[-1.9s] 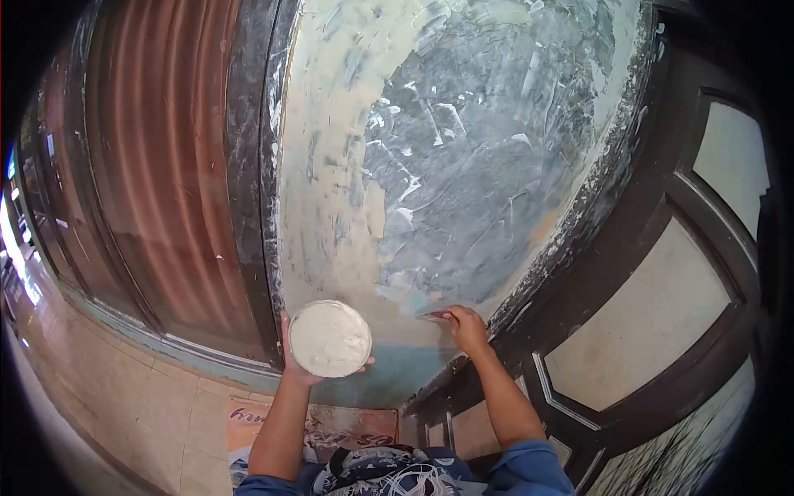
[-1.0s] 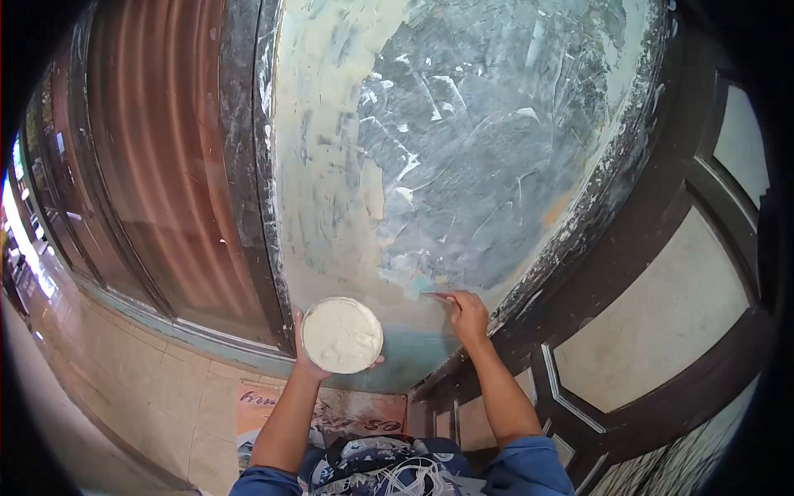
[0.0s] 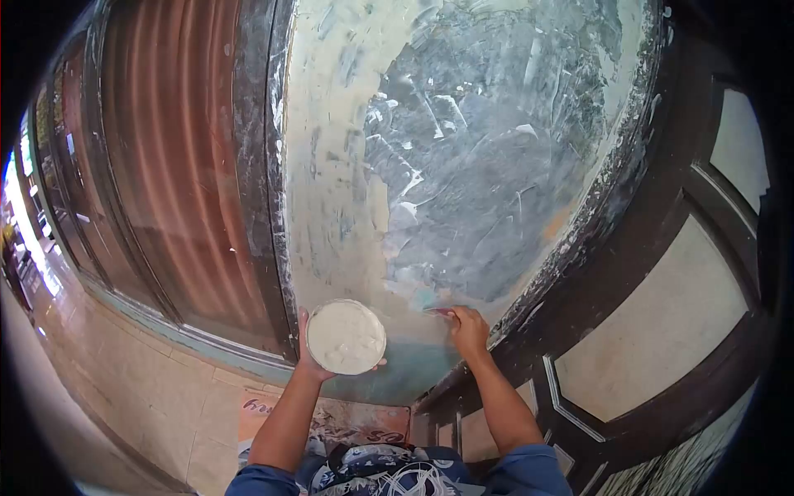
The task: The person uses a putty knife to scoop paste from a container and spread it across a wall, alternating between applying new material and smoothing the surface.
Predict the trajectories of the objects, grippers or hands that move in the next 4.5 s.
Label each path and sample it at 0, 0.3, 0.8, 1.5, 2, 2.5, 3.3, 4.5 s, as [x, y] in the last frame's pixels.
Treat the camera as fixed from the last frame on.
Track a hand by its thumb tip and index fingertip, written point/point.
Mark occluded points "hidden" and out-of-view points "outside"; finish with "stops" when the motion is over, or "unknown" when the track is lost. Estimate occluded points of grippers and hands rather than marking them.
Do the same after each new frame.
round container of white putty: [346, 337] [346, 331] [348, 330] [351, 334] [359, 335] [345, 336] [329, 335] [334, 331]
red plastic putty knife: [442, 311] [431, 304] [400, 331] [402, 325] [401, 319] [447, 305] [455, 310] [460, 310]
left hand: [296, 306]/[355, 303] [297, 299]/[360, 300] [298, 299]/[356, 298] [303, 299]/[371, 303] [309, 298]/[377, 304] [295, 301]/[360, 304] [278, 305]/[342, 302] [285, 301]/[346, 299]
right hand: [452, 314]/[452, 309] [447, 314]/[439, 306] [420, 356]/[401, 349] [418, 344]/[405, 335] [419, 337]/[404, 328] [464, 313]/[459, 302] [464, 314]/[464, 306] [471, 317]/[471, 310]

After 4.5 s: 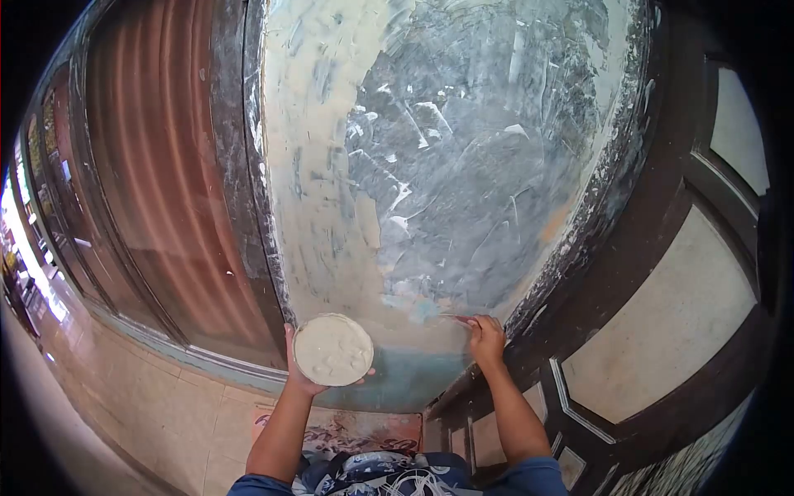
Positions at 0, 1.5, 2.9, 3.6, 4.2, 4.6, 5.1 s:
round container of white putty: [334, 350] [324, 357] [337, 355] [340, 358] [348, 369] [315, 357] [311, 361]
red plastic putty knife: [462, 319] [457, 308] [387, 332] [395, 320] [400, 308] [438, 322] [437, 315]
left hand: [283, 323]/[343, 317] [270, 329]/[334, 323] [279, 321]/[352, 319] [286, 322]/[357, 324] [302, 333]/[353, 338] [259, 333]/[322, 321] [256, 341]/[318, 326]
right hand: [473, 325]/[472, 318] [469, 317]/[470, 312] [406, 355]/[387, 346] [412, 344]/[396, 331] [414, 328]/[405, 314] [450, 324]/[449, 319] [448, 318]/[449, 313]

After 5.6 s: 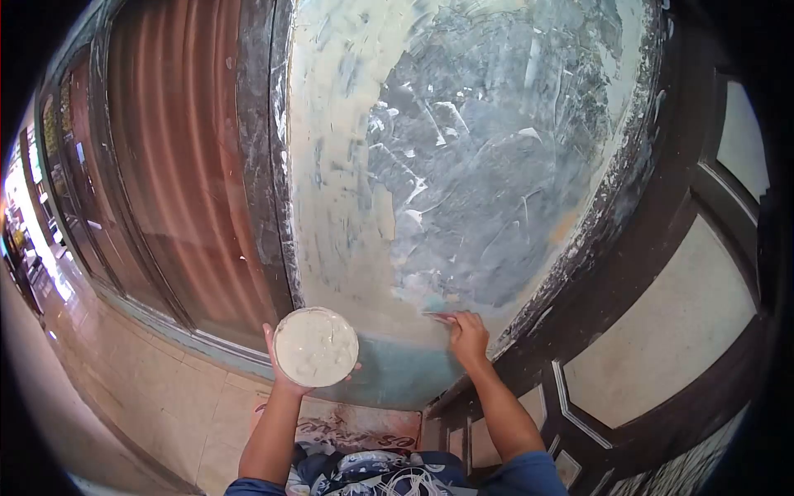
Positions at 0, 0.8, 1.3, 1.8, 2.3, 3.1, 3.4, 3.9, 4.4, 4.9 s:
round container of white putty: [316, 347] [307, 348] [308, 353] [305, 350] [312, 345] [343, 344] [347, 345] [363, 350] [359, 356] [327, 347]
red plastic putty knife: [443, 317] [447, 319] [442, 308] [436, 317] [436, 308] [391, 316] [395, 313] [400, 306] [410, 304] [437, 315]
left hand: [261, 323]/[321, 310] [251, 324]/[313, 312] [253, 326]/[317, 317] [248, 325]/[311, 313] [257, 321]/[321, 311] [287, 309]/[358, 311] [293, 309]/[360, 311] [314, 312]/[376, 318] [313, 318]/[373, 324] [272, 315]/[342, 314]
right hand: [454, 320]/[453, 314] [458, 324]/[457, 319] [451, 314]/[450, 306] [443, 320]/[443, 315] [448, 314]/[444, 307] [404, 347]/[390, 334] [410, 342]/[395, 328] [412, 337]/[398, 321] [424, 323]/[414, 312] [445, 317]/[445, 311]

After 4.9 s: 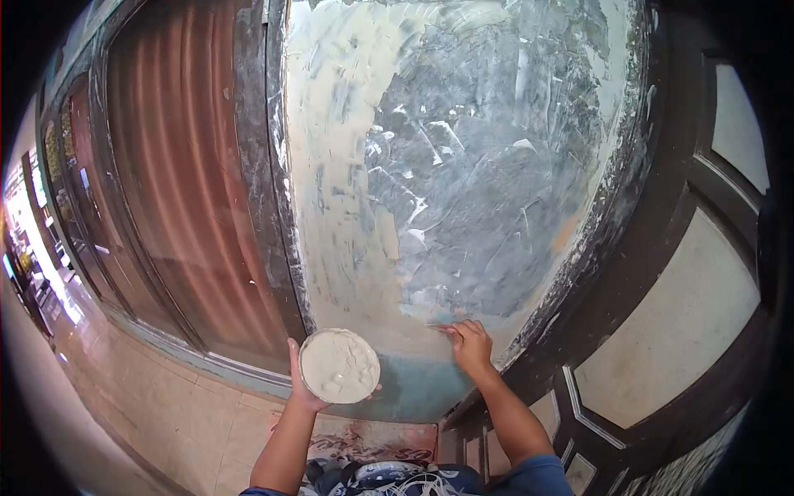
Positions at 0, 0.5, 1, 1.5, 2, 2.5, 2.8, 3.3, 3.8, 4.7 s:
round container of white putty: [339, 366] [339, 371] [337, 366] [333, 366] [336, 365] [334, 364] [340, 363] [343, 358] [341, 340] [302, 345]
red plastic putty knife: [445, 329] [452, 328] [441, 332] [447, 322] [451, 316] [454, 317] [447, 320] [444, 310] [435, 303] [373, 312]
left hand: [283, 337]/[352, 334] [286, 343]/[350, 339] [282, 339]/[347, 333] [276, 339]/[341, 332] [279, 337]/[346, 331] [273, 337]/[341, 325] [280, 334]/[351, 326] [285, 330]/[354, 322] [280, 310]/[358, 302] [236, 304]/[315, 296]
right hand: [454, 331]/[453, 325] [458, 331]/[457, 324] [454, 333]/[452, 328] [457, 326]/[456, 321] [462, 322]/[461, 317] [463, 322]/[465, 317] [454, 322]/[456, 318] [465, 312]/[462, 306] [457, 337]/[435, 324] [386, 364]/[367, 343]

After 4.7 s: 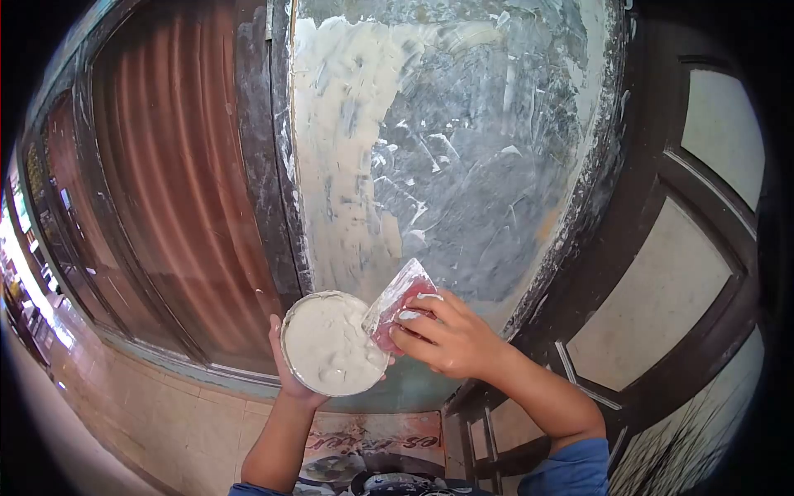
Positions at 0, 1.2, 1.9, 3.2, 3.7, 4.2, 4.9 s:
round container of white putty: [335, 343] [385, 316] [406, 318] [350, 277] [330, 277] [319, 264] [330, 260]
red plastic putty knife: [399, 306] [438, 264] [474, 205] [526, 41] [526, 37] [532, 39] [523, 43]
left hand: [269, 314]/[340, 298] [319, 288]/[390, 277] [336, 296]/[402, 277] [277, 281]/[334, 231] [253, 288]/[314, 230] [245, 271]/[304, 222] [262, 260]/[318, 217]
right hand: [415, 350]/[399, 333] [451, 298]/[438, 281] [495, 212]/[493, 202] [528, 19]/[545, 24] [529, 15]/[549, 23] [530, 13]/[555, 27] [525, 20]/[556, 29]

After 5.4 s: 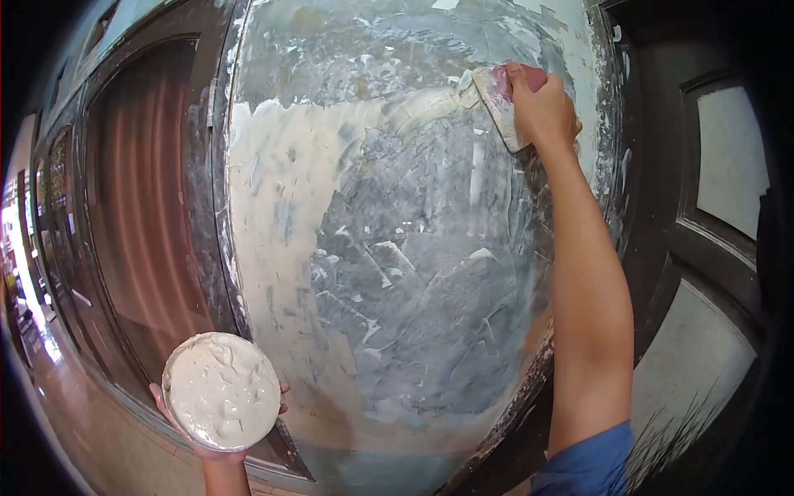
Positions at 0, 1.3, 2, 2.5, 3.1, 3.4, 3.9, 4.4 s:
round container of white putty: [222, 392] [215, 395] [227, 401] [285, 388] [301, 393] [302, 396] [309, 403] [302, 419]
red plastic putty knife: [504, 99] [513, 105] [512, 113] [419, 220] [381, 319] [374, 319] [383, 330] [370, 305]
left hand: [153, 383]/[212, 343] [144, 390]/[200, 347] [154, 394]/[217, 351] [202, 368]/[283, 332] [215, 367]/[301, 332] [211, 372]/[295, 335] [216, 381]/[291, 341] [212, 390]/[301, 357]
right hand: [508, 67]/[543, 86] [513, 71]/[547, 90] [508, 83]/[545, 98] [435, 202]/[437, 185] [393, 364]/[399, 355] [382, 382]/[374, 369] [387, 378]/[379, 363] [394, 305]/[411, 295]

